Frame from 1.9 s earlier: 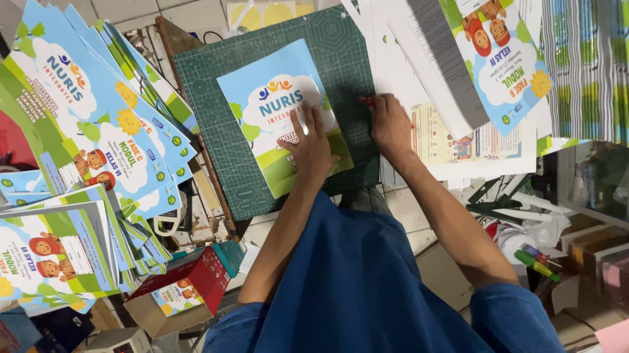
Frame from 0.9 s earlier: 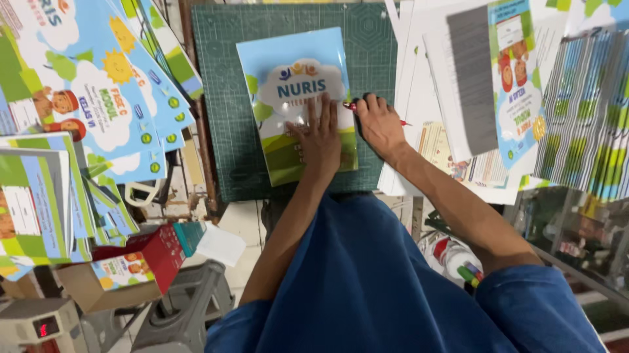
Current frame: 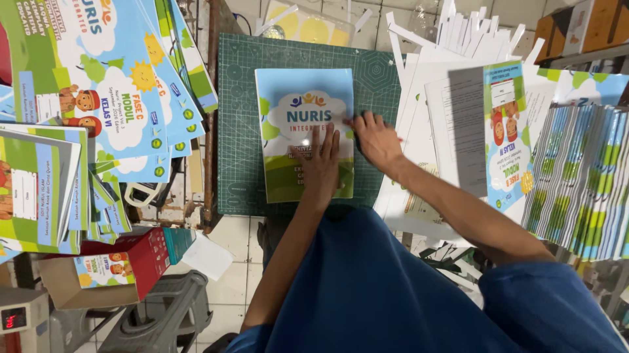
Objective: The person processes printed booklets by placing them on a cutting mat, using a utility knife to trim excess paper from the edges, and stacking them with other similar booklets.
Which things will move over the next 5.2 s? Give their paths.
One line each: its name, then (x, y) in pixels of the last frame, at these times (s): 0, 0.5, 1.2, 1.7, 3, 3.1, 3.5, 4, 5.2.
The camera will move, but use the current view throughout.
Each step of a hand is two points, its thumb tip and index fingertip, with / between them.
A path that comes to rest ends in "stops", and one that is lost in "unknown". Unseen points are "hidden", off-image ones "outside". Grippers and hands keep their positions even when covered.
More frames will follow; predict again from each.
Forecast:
blue and green NURIS booklet: (306, 135) (307, 135) (306, 134) (292, 114) (290, 131) (289, 129) (289, 125) (301, 140) (298, 141)
red utility knife: (366, 128) (369, 86) (366, 52) (361, 82) (343, 180) (340, 184) (342, 206) (402, 173) (391, 175)
left hand: (343, 183)/(336, 131) (344, 187)/(335, 131) (339, 188)/(334, 134) (327, 169)/(307, 140) (319, 177)/(297, 157) (317, 175)/(296, 156) (319, 173)/(296, 153) (332, 224)/(309, 182) (329, 184)/(330, 147)
right hand: (360, 131)/(362, 122) (361, 84)/(368, 81) (353, 46)/(362, 39) (352, 81)/(357, 67) (339, 179)/(345, 169) (338, 185)/(344, 176) (339, 214)/(344, 204) (367, 182)/(355, 156) (382, 187)/(387, 167)

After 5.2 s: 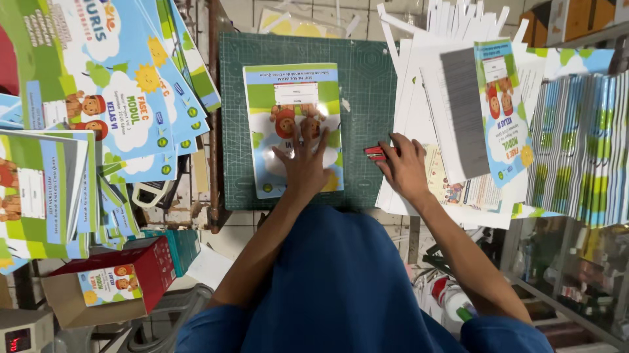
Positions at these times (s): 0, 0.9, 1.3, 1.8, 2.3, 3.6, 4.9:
blue and green NURIS booklet: (294, 129) (291, 117) (288, 116) (288, 112) (288, 110) (289, 134) outside
red utility knife: (387, 152) (356, 179) (353, 111) (354, 133) (349, 58) (362, 186) (398, 153)
left hand: (327, 170)/(326, 131) (339, 172)/(318, 123) (338, 172)/(318, 124) (338, 171)/(318, 122) (337, 170)/(317, 122) (318, 158)/(296, 126) outside
right hand: (380, 166)/(383, 145) (359, 182)/(358, 174) (353, 114)/(356, 108) (354, 136)/(353, 130) (345, 60)/(348, 49) (359, 191)/(355, 186) (270, 162)/(271, 137)

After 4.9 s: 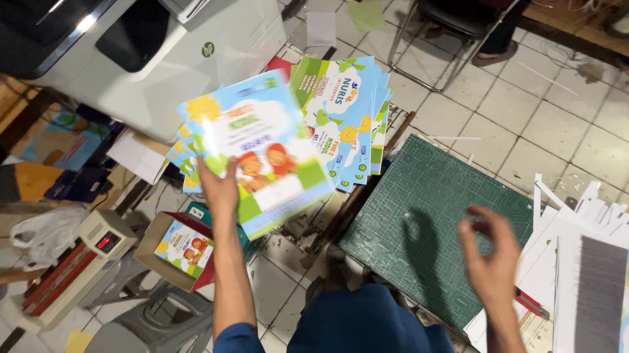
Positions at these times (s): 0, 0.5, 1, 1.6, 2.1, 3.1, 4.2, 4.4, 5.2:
blue and green NURIS booklet: (260, 152) (237, 143) (287, 83) stops
blue and green NURIS booklet: (329, 108) (329, 108) (323, 110) (335, 130) (352, 213) (367, 200) (444, 230) (427, 225) (414, 226)
left hand: (234, 159)/(203, 154) (261, 167)/(239, 151) (346, 177)/(316, 146) (311, 199)/(317, 194) (289, 283)/(298, 273) (319, 221)/(321, 211) (385, 216)/(382, 194) (384, 209)/(382, 192) (384, 215)/(373, 192)
right hand: (463, 225)/(474, 209) (410, 255)/(416, 244) (413, 274)/(441, 260) (433, 280)/(437, 269) (449, 245)/(454, 240) (437, 241)/(452, 232) (523, 268)/(514, 250) (442, 267)/(454, 235) (404, 249)/(410, 226)

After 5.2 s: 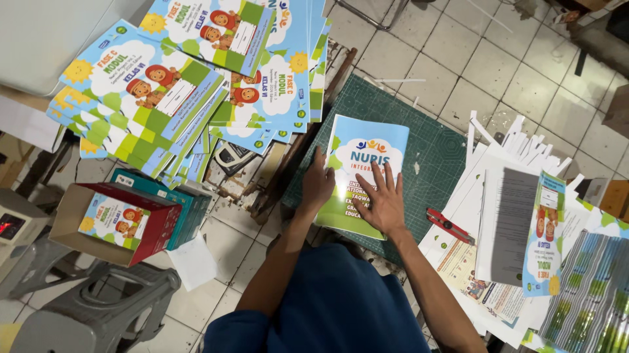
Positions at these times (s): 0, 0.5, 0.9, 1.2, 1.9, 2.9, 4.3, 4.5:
red utility knife: (450, 227) (450, 227) (450, 227) (450, 227) (450, 227) (450, 227) (390, 240) (387, 239)
blue and green NURIS booklet: (362, 176) (361, 172) (360, 167) stops
left hand: (330, 169)/(317, 146) (334, 170)/(324, 143) (353, 197)/(340, 156) (354, 199)/(339, 158) (346, 179)/(338, 157) (356, 194)/(343, 159) (376, 225)/(385, 179) (377, 225)/(386, 178)
right hand: (352, 201)/(357, 177) (350, 196)/(355, 171) (357, 196)/(360, 167) (359, 171)/(382, 145) (360, 134)/(392, 106) (368, 189)/(381, 164) (393, 238)/(398, 235) (393, 240)/(398, 234)

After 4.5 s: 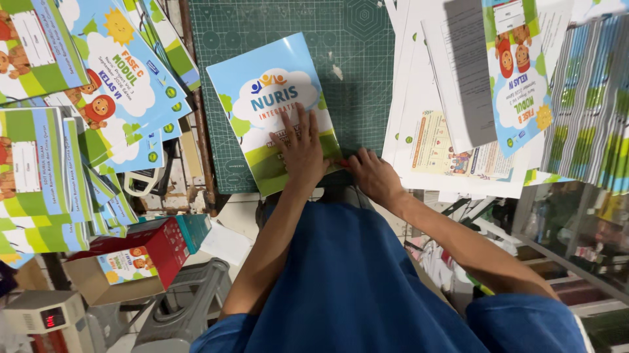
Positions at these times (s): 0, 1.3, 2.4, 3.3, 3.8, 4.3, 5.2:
red utility knife: (352, 165) (349, 147) (333, 93) (329, 91) (324, 87) (316, 55) (351, 136)
blue and green NURIS booklet: (275, 113) (274, 116) (271, 114) (276, 117) (275, 117) (277, 122) (280, 134)
left hand: (332, 162)/(310, 112) (330, 156)/(299, 110) (321, 153)/(298, 109) (326, 151)/(296, 108) (324, 149)/(294, 107) (318, 144)/(298, 109) (326, 150)/(301, 108)
right hand: (352, 170)/(355, 162) (336, 150)/(345, 143) (332, 95)/(328, 87) (323, 94)/(319, 84) (318, 88)/(313, 77) (312, 61)/(313, 52) (345, 143)/(347, 134)

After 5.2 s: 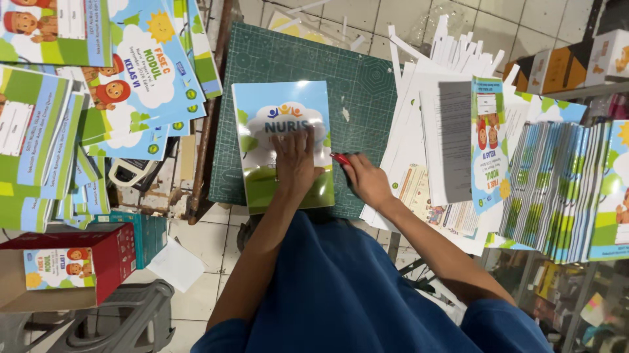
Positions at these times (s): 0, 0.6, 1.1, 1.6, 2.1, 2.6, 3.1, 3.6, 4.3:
red utility knife: (348, 163) (333, 94) (331, 81) (332, 99) (329, 74) (338, 95) (341, 168) (342, 187) (339, 207)
left hand: (323, 171)/(309, 127) (326, 164)/(308, 121) (327, 165)/(308, 119) (324, 160)/(307, 121) (325, 167)/(307, 121) (318, 158)/(310, 123) (313, 153)/(307, 122) stops
right hand: (345, 165)/(347, 158) (329, 100)/(337, 93) (333, 82)/(338, 73) (325, 101)/(339, 90) (324, 74)/(338, 67) (334, 99)/(342, 93) (338, 172)/(348, 164) (338, 191)/(345, 181) (338, 213)/(344, 202)

